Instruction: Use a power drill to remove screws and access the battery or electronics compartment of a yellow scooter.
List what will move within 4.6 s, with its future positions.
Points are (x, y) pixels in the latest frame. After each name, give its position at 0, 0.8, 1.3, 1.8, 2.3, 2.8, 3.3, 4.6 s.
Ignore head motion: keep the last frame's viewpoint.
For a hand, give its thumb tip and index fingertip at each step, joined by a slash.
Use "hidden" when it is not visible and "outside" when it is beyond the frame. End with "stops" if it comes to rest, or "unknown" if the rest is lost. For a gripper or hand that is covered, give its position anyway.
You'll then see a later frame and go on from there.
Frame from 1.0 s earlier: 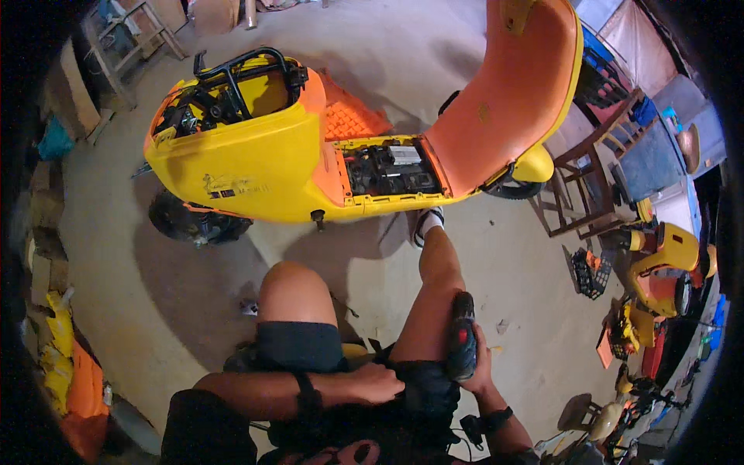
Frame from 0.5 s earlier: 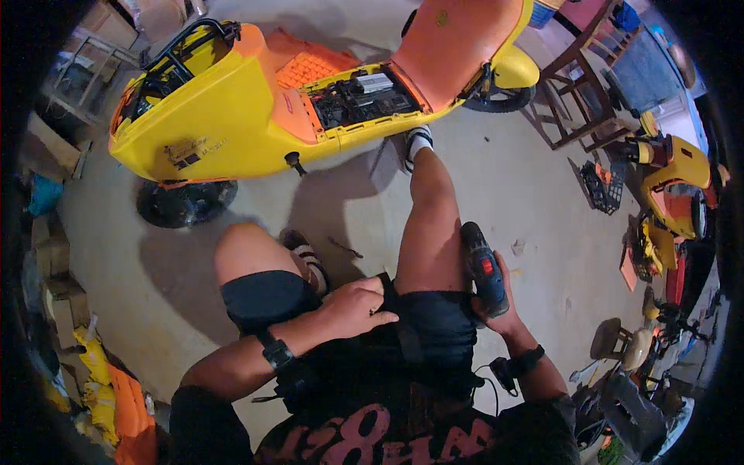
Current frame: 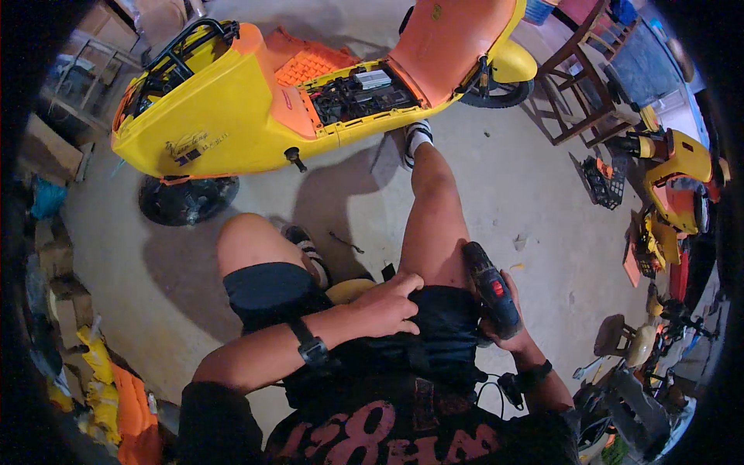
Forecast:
black cordless power drill: (492, 291) (490, 291) (475, 295) (487, 327) (471, 326) (477, 296) (477, 272) (531, 215)
left hand: (419, 330)/(404, 313) (441, 391)/(431, 368) (429, 335)/(421, 321) (441, 339)/(438, 330) (445, 350)/(425, 331) (389, 326)/(369, 302) (394, 307)/(372, 281) (333, 242)/(334, 235)
right hand: (481, 325)/(503, 272) (479, 327)/(502, 273) (476, 330)/(468, 265) (485, 365)/(490, 291) (463, 358)/(477, 314) (468, 323)/(485, 278) (465, 291)/(486, 249) (520, 214)/(527, 193)

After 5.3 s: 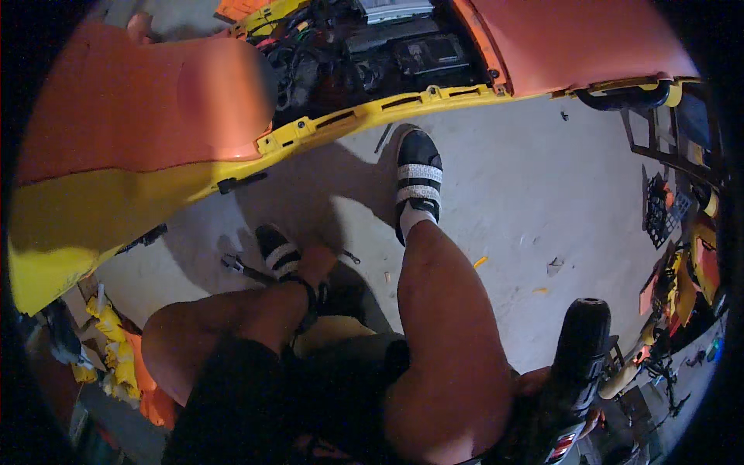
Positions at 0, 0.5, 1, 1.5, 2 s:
black cordless power drill: (567, 401) (538, 385) outside hidden (281, 235)
small metal screwdriver bit: hidden hidden (323, 262) (174, 254) (176, 170)
left hand: (333, 260)/(330, 259) (335, 254)/(333, 251) (287, 235)/(303, 246) (140, 248)/(161, 234) (153, 161)/(177, 151)
right hand: (563, 392)/(556, 357) (536, 395)/(560, 341) outside/(635, 439) unknown

